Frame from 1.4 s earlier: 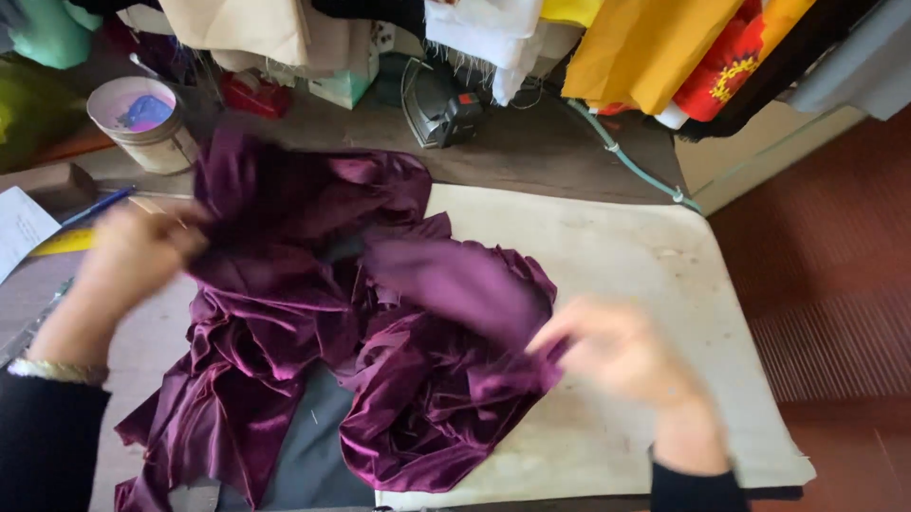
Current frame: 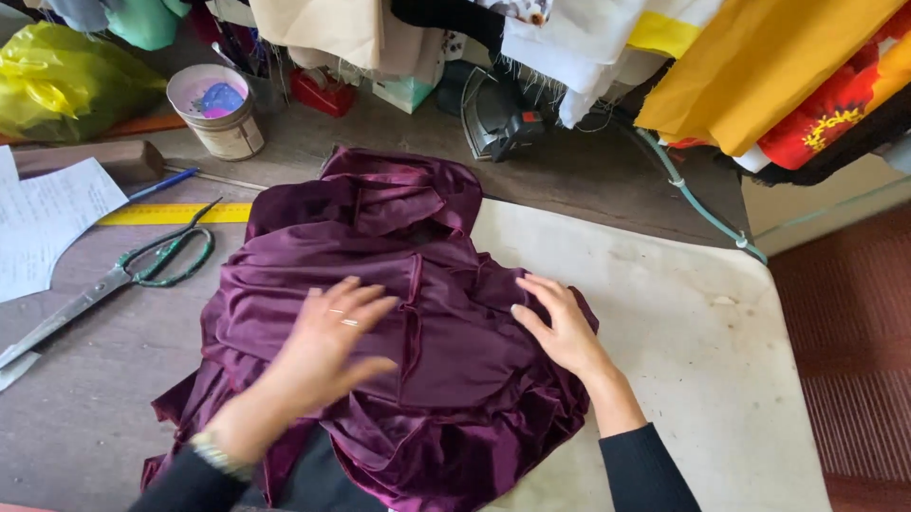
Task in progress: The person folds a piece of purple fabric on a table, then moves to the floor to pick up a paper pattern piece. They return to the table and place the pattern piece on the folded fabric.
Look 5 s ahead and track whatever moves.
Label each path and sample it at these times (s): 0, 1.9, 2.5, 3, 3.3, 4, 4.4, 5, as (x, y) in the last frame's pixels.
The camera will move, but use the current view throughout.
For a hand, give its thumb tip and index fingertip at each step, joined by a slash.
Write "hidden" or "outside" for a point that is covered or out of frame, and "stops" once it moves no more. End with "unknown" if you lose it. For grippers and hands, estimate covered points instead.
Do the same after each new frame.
large purple velvet garment: (384, 327) (343, 321) (336, 314) (334, 315) (332, 318) (332, 318) (337, 316) (330, 286)
left hand: (383, 368)/(392, 305) (135, 340)/(170, 296) (331, 386)/(335, 368) (324, 463)/(322, 459) (348, 422)/(346, 427) (366, 361)/(366, 362) (370, 352)/(371, 321) (381, 338)/(363, 276)
right hand: (511, 321)/(515, 284) (721, 349)/(719, 344) (610, 335)/(602, 311) (610, 335)/(607, 341) (613, 337)/(607, 331) (626, 335)/(618, 338) (613, 353)/(621, 332) (407, 332)/(405, 334)

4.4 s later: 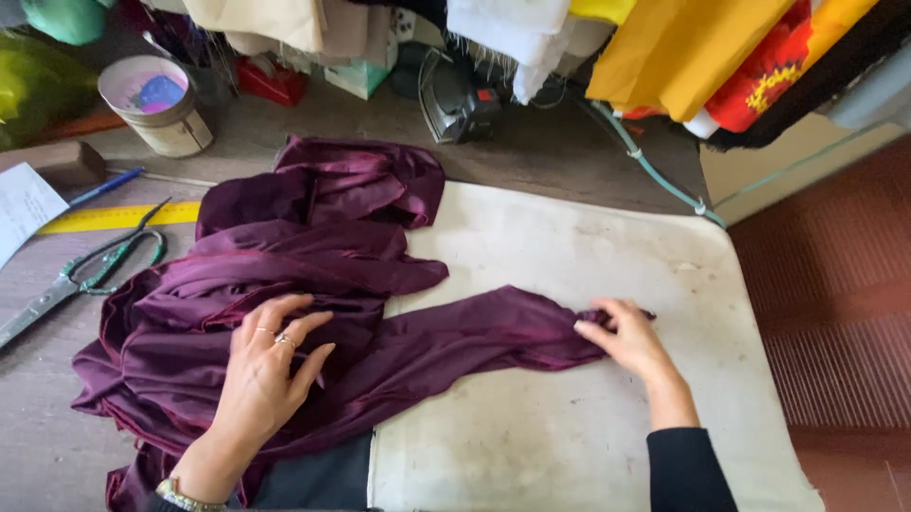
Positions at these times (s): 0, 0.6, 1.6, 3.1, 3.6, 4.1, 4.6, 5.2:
large purple velvet garment: (296, 313) (287, 285) (297, 256) (288, 292) (353, 273) (224, 220) stops
white paper pattern piece with handwriting: (23, 203) (23, 203) (23, 203) (23, 203) (23, 203) (23, 203) (23, 203) outside
left hand: (329, 346)/(327, 314) (345, 332)/(320, 270) (335, 306)/(323, 271) (319, 391)/(344, 383) (319, 357)/(280, 305) outside outside outside
right hand: (580, 327)/(588, 306) (366, 322)/(365, 325) (443, 113)/(476, 71) (333, 297)/(304, 255) (507, 234)/(499, 201) (228, 257)/(212, 234) outside outside

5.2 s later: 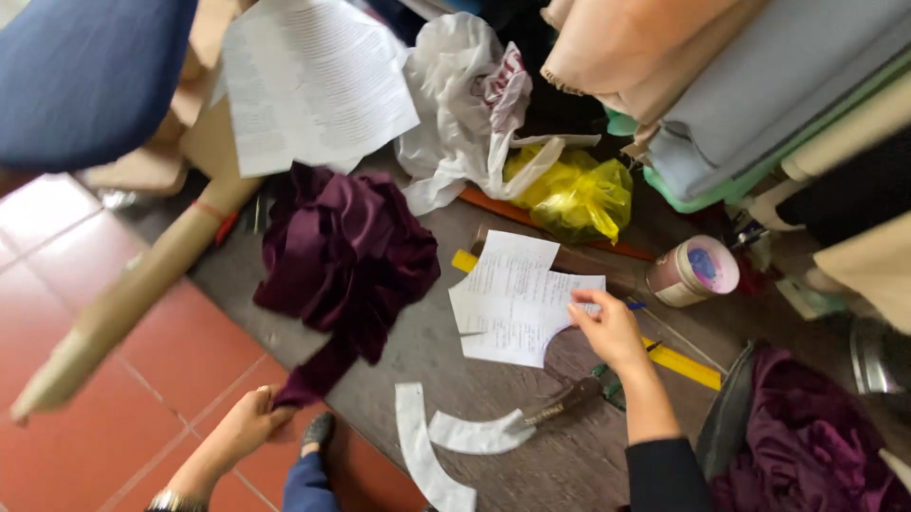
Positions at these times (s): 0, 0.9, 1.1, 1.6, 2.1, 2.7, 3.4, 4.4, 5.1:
white paper pattern piece with handwriting: (520, 302) (520, 191) (513, 158) (438, 222) (438, 222) (438, 222) (490, 294) outside (322, 60)
rectangular purple fabric strip: hidden hidden hidden (318, 159) (425, 84) (315, 81) (281, 108) (92, 72) (284, 109)
heap of purple velvet scraps: (349, 263) (351, 263) (347, 261) (333, 247) (333, 257) stops
left hand: (294, 409)/(292, 410) (251, 288)/(267, 284) (242, 279)/(258, 280) (282, 191)/(286, 177) (348, 123)/(355, 116) (386, 122)/(387, 132) (335, 154)/(338, 174) (168, 132)/(201, 137) (304, 154)/(323, 153)
right hand: (570, 306)/(569, 296) (575, 153)/(574, 149) (579, 149)/(584, 143) (360, 223)/(362, 223) (490, 106)/(491, 98) (469, 148)/(465, 131) (509, 248)/(514, 232) (337, 10)/(347, 14) (345, 176)/(340, 168)

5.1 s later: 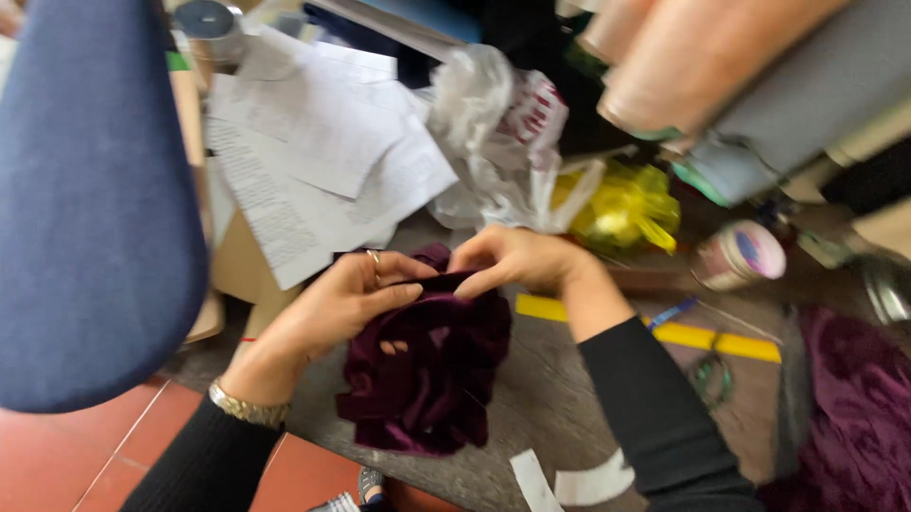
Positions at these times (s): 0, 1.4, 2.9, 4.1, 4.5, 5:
rectangular purple fabric strip: (441, 287) (596, 354) (603, 373) stops
narrow purple velvet scrap: hidden hidden (574, 226) (735, 339) (658, 338) (619, 346)
left hand: (420, 293)/(432, 281) (498, 403)/(517, 404) (509, 334)/(505, 282) (555, 316)/(533, 330) (662, 314)/(685, 285) (411, 276)/(416, 256)
right hand: (460, 297)/(445, 285) (676, 353)/(655, 351) (626, 156)/(619, 143) (848, 282)/(851, 263) (659, 329)/(656, 293) (631, 341)/(633, 303)

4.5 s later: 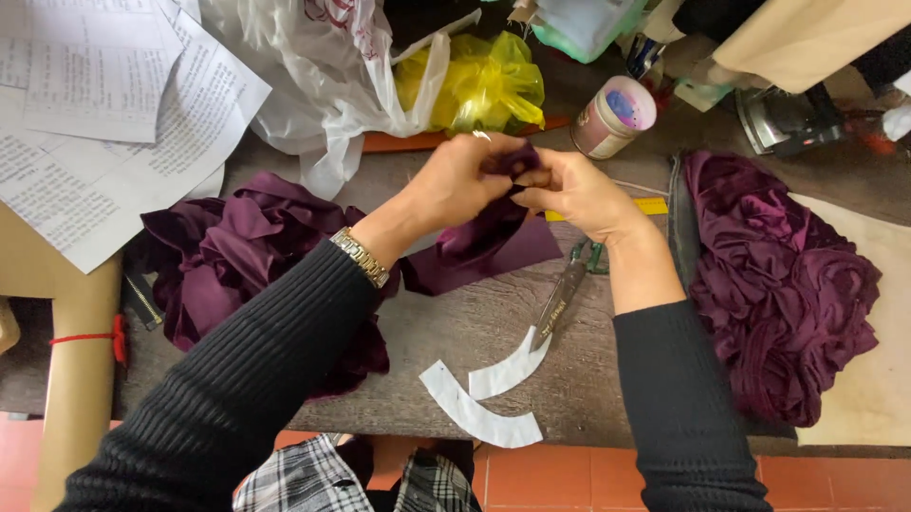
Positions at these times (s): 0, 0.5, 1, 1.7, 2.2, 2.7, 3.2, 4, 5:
narrow purple velvet scrap: (491, 206) (505, 228) (502, 239) stops
L-shaped purple velvet piece: hidden hidden (268, 270) (381, 188) (343, 206) (353, 192) (370, 200) (288, 239) (412, 144)
left hand: (509, 183)/(527, 145) (191, 207)/(197, 183) (129, 318)/(129, 297) (345, 215)/(271, 84) (372, 130)/(366, 160) (268, 179)/(260, 183) (235, 140)/(180, 188) (189, 179)/(175, 237) (223, 88)/(235, 101)
right hand: (514, 201)/(503, 163) (506, 224)/(502, 185) (294, 251)/(294, 247) (346, 112)/(340, 125) (349, 186)/(357, 143) (497, 130)/(491, 138) (516, 169)/(517, 165) (411, 226)/(402, 217) (650, 102)/(652, 118)

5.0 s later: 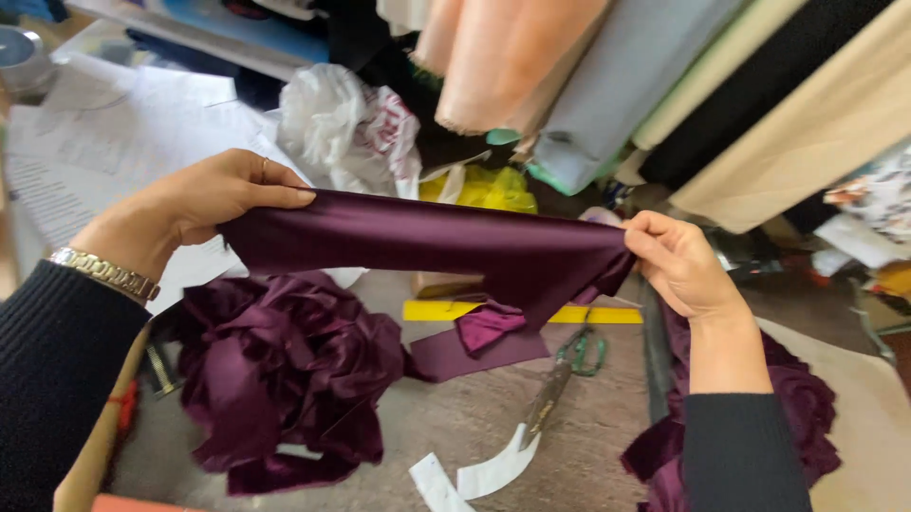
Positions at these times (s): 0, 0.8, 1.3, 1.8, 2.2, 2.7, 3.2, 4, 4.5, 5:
large purple velvet garment: (776, 405) (776, 405) (776, 405) (776, 405) (776, 405) (755, 403) (698, 361) stops
L-shaped purple velvet piece: (448, 249) (717, 341) (827, 416) outside outside outside outside outside outside (909, 479)
left hand: (311, 196)/(315, 204) (562, 261)/(568, 245) (773, 375)/(764, 369) (892, 433)/(882, 436) outside (762, 401)/(786, 378) (746, 363)/(779, 317) outside outside outside/(869, 506)
right hand: (627, 236)/(629, 247) (731, 270)/(729, 282) (905, 424)/(899, 397) outside outside outside outside outside outside outside

